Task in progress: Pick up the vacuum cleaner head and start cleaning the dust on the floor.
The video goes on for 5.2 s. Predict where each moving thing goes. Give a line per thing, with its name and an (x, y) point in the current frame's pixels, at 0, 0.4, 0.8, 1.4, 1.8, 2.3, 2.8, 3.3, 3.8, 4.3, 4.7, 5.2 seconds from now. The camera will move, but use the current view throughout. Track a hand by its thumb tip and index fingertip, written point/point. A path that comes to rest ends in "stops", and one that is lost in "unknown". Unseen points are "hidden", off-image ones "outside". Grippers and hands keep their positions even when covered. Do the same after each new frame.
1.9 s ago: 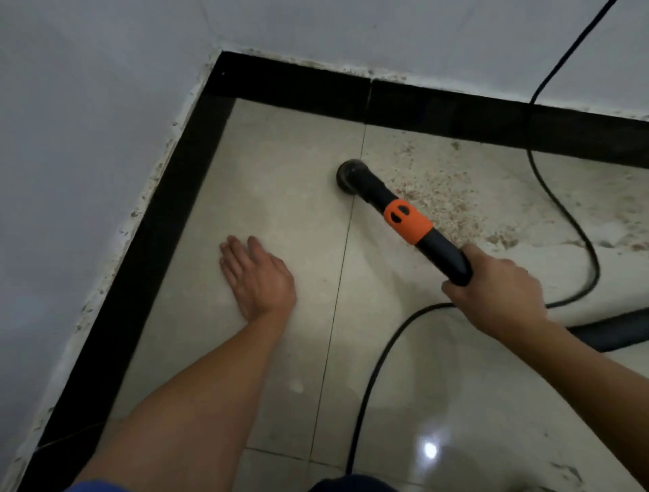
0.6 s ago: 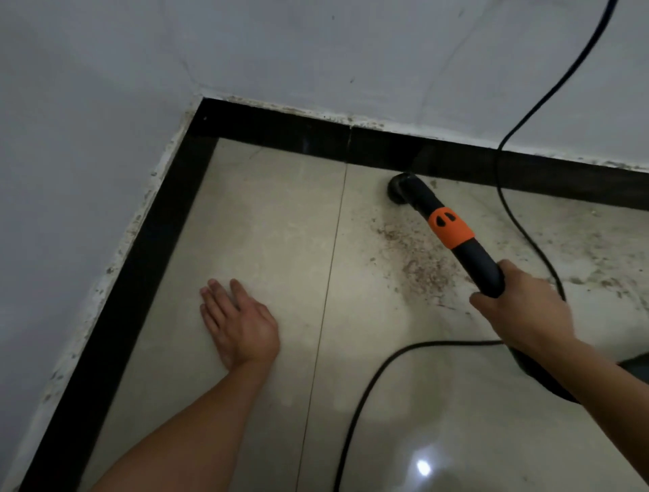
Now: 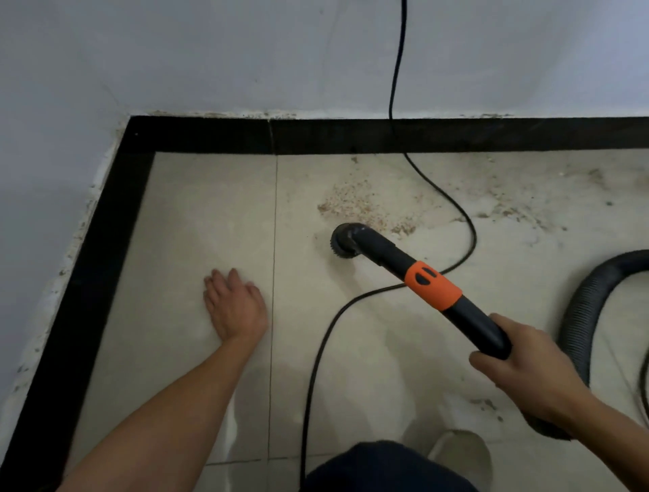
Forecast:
black vacuum wand with orange collar, brush head and hose: (433, 286) (448, 325) (436, 270) (385, 205) (335, 161) (357, 194) (411, 273) (336, 355) (400, 359) (324, 313) (287, 378) (440, 417)
left hand: (246, 290)/(230, 277) (265, 294)/(248, 276) (263, 296)/(245, 280) (265, 294)/(248, 279) (264, 293)/(248, 279) (262, 291)/(247, 278) (262, 296)/(252, 276) (209, 434)/(192, 411) (212, 432)/(194, 412) (207, 445)/(192, 414) (205, 453)/(189, 422) (248, 409)/(230, 376)
right hand: (472, 360)/(484, 352) (483, 411)/(493, 403) (453, 351)/(458, 346) (403, 266)/(410, 264) (352, 215)/(358, 210) (385, 254)/(392, 250) (448, 346)/(457, 343) (395, 421)/(398, 409) (452, 435)/(451, 421) (374, 384)/(377, 372) (345, 438)/(345, 421) outside/(513, 482)

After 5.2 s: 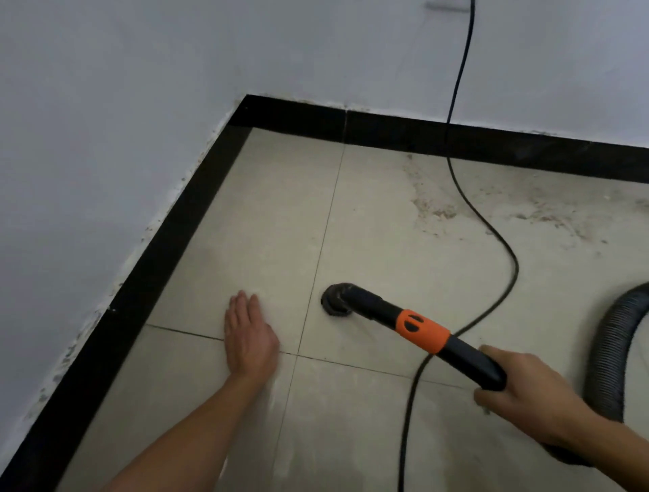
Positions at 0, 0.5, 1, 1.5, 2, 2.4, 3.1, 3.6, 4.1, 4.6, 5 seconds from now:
black vacuum wand with orange collar, brush head and hose: (423, 332) (493, 276) (485, 260) (477, 238) (457, 223) (433, 209) (428, 158) (420, 156) (390, 156) (386, 188) (481, 312)
left hand: (259, 327)/(249, 299) (318, 269)/(310, 250) (333, 225)/(322, 213) (338, 226)/(326, 215) (341, 221)/(328, 214) (341, 220)/(328, 213) (341, 221)/(328, 215) (341, 219)/(328, 213) (343, 218)/(331, 213) (334, 218)/(321, 212) (337, 222)/(324, 212)
right hand: (476, 397)/(480, 383) (512, 341)/(526, 337) (494, 327)/(502, 323) (484, 299)/(489, 292) (463, 276)/(470, 269) (443, 257)/(453, 251) (425, 205)/(430, 198) (422, 200)/(427, 195) (397, 198)/(404, 192) (416, 219)/(424, 208) (503, 347)/(524, 342)

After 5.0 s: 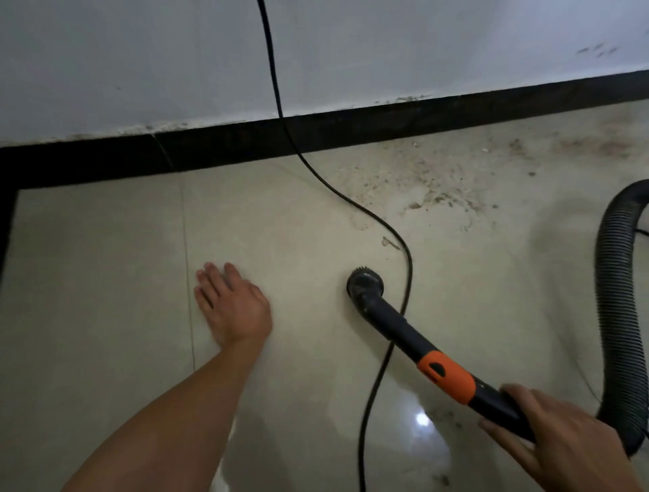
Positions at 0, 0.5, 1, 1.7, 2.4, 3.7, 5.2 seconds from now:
black vacuum wand with orange collar, brush head and hose: (446, 376) (446, 334) (440, 287) (393, 240) (343, 197) (453, 217) outside
left hand: (247, 288)/(227, 274) (284, 287)/(261, 270) (288, 291)/(265, 276) (290, 288)/(267, 275) (289, 286)/(268, 274) (288, 286)/(264, 272) (327, 375)/(321, 342)
right hand: (483, 433)/(501, 409) (474, 395)/(497, 389) (464, 343)/(482, 337) (409, 283)/(435, 285) (363, 235)/(392, 233) (462, 249)/(472, 274) outside

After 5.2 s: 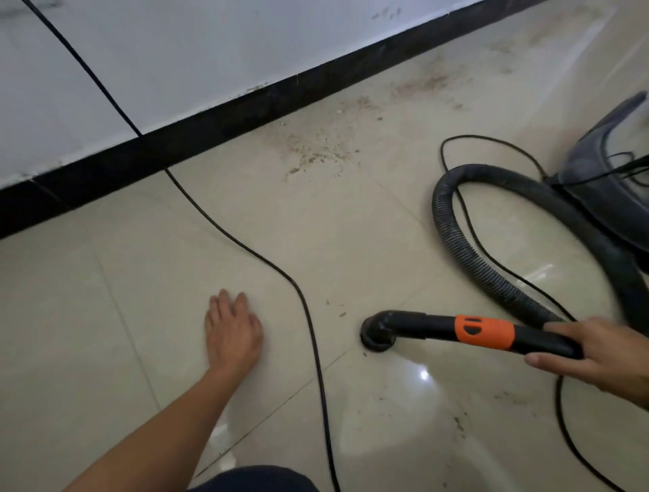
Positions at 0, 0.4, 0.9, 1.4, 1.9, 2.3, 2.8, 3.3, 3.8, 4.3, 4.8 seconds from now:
black vacuum wand with orange collar, brush head and hose: (484, 332) (447, 305) (369, 256) (369, 185) (395, 167) (393, 157) (355, 154) (344, 158) (336, 141) (309, 121) (314, 115)
left hand: (249, 315)/(238, 293) (238, 289)/(224, 276) (244, 285)/(232, 276) (240, 284)/(226, 280) (261, 206)/(260, 210) (284, 201)/(272, 195) (268, 209)/(258, 189) (262, 215)/(258, 191) (259, 197)/(243, 186) (265, 205)/(250, 197) (261, 200)/(249, 197)
right hand: (535, 362)/(545, 354) (484, 336)/(509, 343) (395, 278)/(427, 289) (391, 200)/(419, 211) (395, 196)/(403, 213) (395, 185)/(407, 202) (358, 180)/(373, 196) (343, 186)/(359, 201) (335, 166)/(345, 187) (309, 144)/(318, 162) (316, 135)/(327, 156)

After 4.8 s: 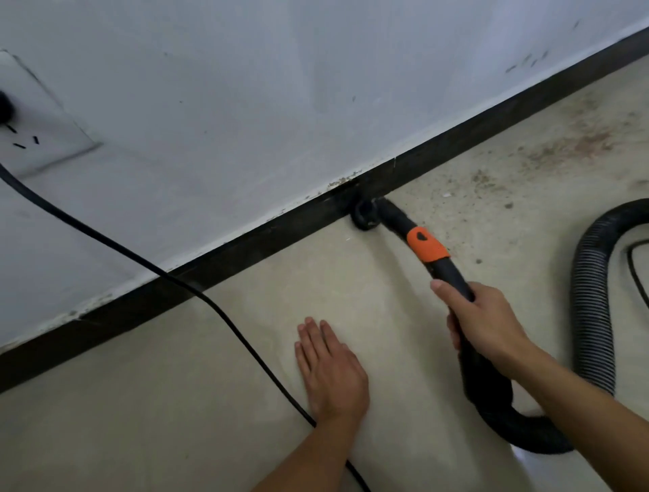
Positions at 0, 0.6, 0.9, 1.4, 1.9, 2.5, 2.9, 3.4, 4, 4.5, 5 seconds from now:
black vacuum wand with orange collar, brush head and hose: (427, 246) (321, 273) (442, 238) (417, 263) (437, 246) (454, 276) (456, 244) (586, 383) (574, 312) (504, 284) (473, 295)
left hand: (341, 350)/(325, 333) (316, 372)/(298, 351) (300, 392)/(285, 376) (328, 374)/(298, 362) (323, 374)/(295, 361) (322, 376)/(292, 364) (321, 380)/(292, 361) (325, 375)/(307, 349) (362, 367)/(345, 335) (362, 372)/(344, 339) (365, 374)/(348, 344)
right hand: (430, 280)/(445, 306) (336, 326)/(361, 335) (445, 283)/(464, 303) (437, 305)/(461, 301) (454, 289)/(481, 287) (470, 327)/(497, 326) (466, 287)/(493, 289) (599, 464)/outside (580, 364)/(583, 390) (514, 328)/(521, 350) (486, 344)/(505, 363)

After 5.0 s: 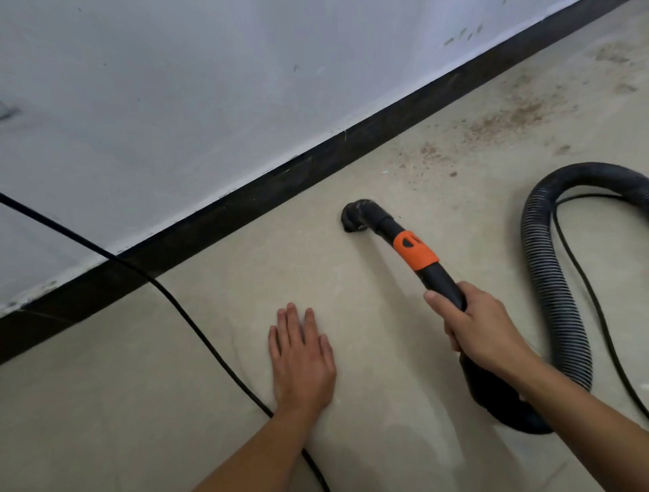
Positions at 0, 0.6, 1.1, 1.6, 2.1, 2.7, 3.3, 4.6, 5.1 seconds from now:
black vacuum wand with orange collar, brush head and hose: (415, 251) (525, 245) (481, 196) (445, 157) (492, 224) (526, 188) (475, 134) (487, 234) (538, 289)
left hand: (323, 335)/(307, 311) (353, 303)/(342, 278) (354, 296)/(344, 273) (349, 299)/(341, 280) (343, 298)/(335, 279) (352, 298)/(342, 277) (351, 298)/(342, 277) (341, 298)/(334, 279) (369, 294)/(361, 267)
right hand: (426, 293)/(443, 309) (524, 283)/(531, 304) (479, 228)/(482, 245) (447, 182)/(456, 200) (499, 265)/(508, 281) (518, 219)/(521, 236) (467, 159)/(473, 179) (495, 276)/(509, 290) (545, 346)/(555, 354)

